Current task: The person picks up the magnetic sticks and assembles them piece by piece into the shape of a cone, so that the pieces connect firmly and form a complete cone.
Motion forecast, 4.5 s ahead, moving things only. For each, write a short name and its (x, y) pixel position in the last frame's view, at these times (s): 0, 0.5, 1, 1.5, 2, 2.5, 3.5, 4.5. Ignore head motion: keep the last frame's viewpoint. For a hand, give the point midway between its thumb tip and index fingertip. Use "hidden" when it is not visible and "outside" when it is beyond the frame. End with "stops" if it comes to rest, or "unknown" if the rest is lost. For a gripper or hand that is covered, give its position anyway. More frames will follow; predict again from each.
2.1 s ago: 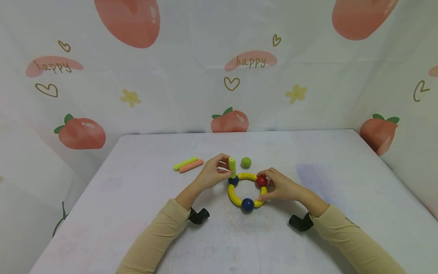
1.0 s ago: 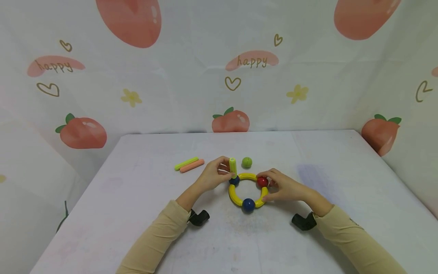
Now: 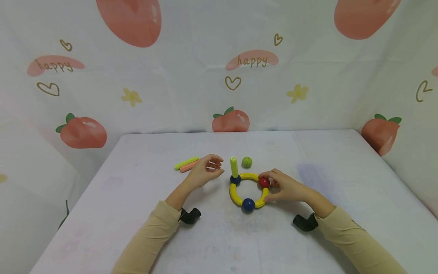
lime green magnetic stick: (234, 167) (235, 166) (240, 164) (245, 162) stops
salmon orange magnetic stick: (190, 167) (190, 167) (194, 165) (194, 165) (194, 165) (195, 168) (209, 171) (225, 175)
left hand: (221, 167) (202, 162) (194, 163) (192, 164) (192, 166) (191, 171) (207, 173) (224, 177)
right hand: (260, 190) (263, 191) (265, 194) (265, 197) (264, 198) (263, 199) stops

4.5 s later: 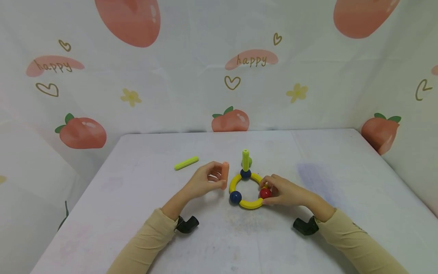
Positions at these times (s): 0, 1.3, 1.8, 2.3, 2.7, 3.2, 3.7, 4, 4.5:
lime green magnetic stick: (246, 161) (249, 160) (251, 161) (250, 161) (250, 161) (252, 162) (257, 163) (261, 163) (263, 163)
salmon orange magnetic stick: (224, 174) (233, 181) (232, 179) (232, 179) (232, 179) (232, 179) (232, 175) (234, 170) (236, 168)
left hand: (223, 176) (233, 184) (232, 181) (231, 181) (231, 181) (231, 180) (229, 178) (224, 175) (209, 167)

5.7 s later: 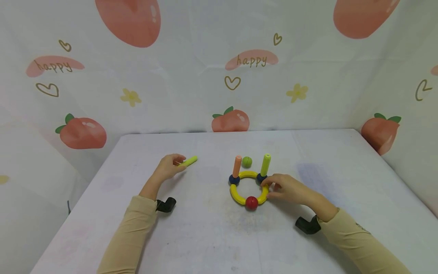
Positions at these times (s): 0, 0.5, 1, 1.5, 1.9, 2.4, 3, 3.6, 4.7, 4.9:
lime green magnetic stick: (188, 162) (188, 163) (193, 163) (197, 163) (203, 164) (213, 168) (224, 175) (233, 180) (244, 187) (245, 188)
left hand: (182, 163) (180, 168) (185, 167) (191, 167) (198, 170) (210, 176) (223, 183) (231, 188) (243, 195) (244, 195)

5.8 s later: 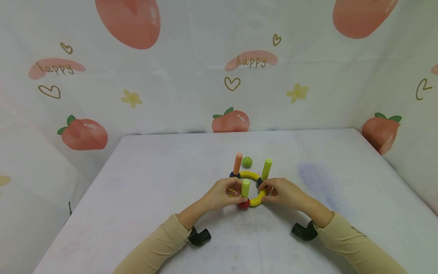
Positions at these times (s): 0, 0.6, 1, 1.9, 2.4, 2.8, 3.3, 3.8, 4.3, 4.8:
yellow magnetic ring with red and blue balls: (247, 189) (247, 189) (247, 189) (238, 188) (226, 185) stops
lime green magnetic stick: (267, 169) (267, 169) (267, 169) (257, 176) (243, 177) stops
salmon orange magnetic stick: (237, 164) (237, 164) (237, 164) (234, 160) (227, 158) stops
lime green magnetic stick: (245, 190) (246, 190) (245, 190) (226, 185) (210, 178) stops
left hand: (244, 196) (245, 202) (244, 204) (227, 197) (213, 190) (209, 186) stops
right hand: (260, 197) (260, 198) (259, 198) (256, 205) (260, 192) (256, 175) (250, 164) stops

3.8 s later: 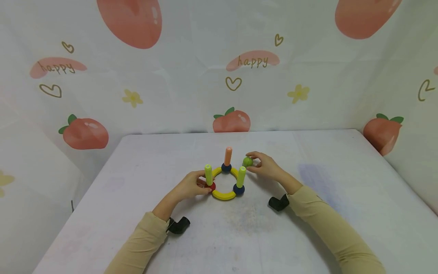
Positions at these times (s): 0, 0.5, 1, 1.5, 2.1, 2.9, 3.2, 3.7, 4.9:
yellow magnetic ring with red and blue balls: (225, 183) (225, 184) (226, 184) (236, 186) (244, 189) stops
lime green magnetic stick: (242, 177) (242, 177) (242, 177) (253, 182) (262, 184) stops
salmon orange magnetic stick: (228, 157) (228, 157) (229, 157) (241, 159) (248, 161) (250, 163) (250, 163) (250, 163) (247, 171)
lime green magnetic stick: (209, 175) (209, 175) (210, 175) (220, 176) (229, 179) (230, 180) (231, 180) (231, 180) (237, 178)
green magnetic ball: (248, 162) (249, 163) (251, 163) (256, 157) (259, 150) (255, 151) (254, 151) (253, 152) (246, 164)
left hand: (210, 187) (210, 186) (211, 186) (220, 189) (228, 191) (231, 191) (231, 191) (227, 180) (238, 176)
right hand: (246, 162) (246, 163) (249, 162) (255, 156) (257, 150) (254, 151) (253, 151) (252, 152) (245, 165)

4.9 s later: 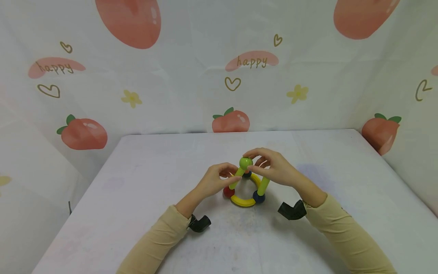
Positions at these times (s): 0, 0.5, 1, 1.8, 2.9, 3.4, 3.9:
lime green magnetic stick: (264, 186) (264, 186) (264, 186) (258, 183) (253, 181) (254, 180) (254, 174)
left hand: (238, 176) (238, 176) (238, 176) (238, 176) (236, 181) (232, 188) (233, 185)
right hand: (245, 165) (249, 163) (264, 177) (255, 185) (251, 187) (254, 192) (254, 185)

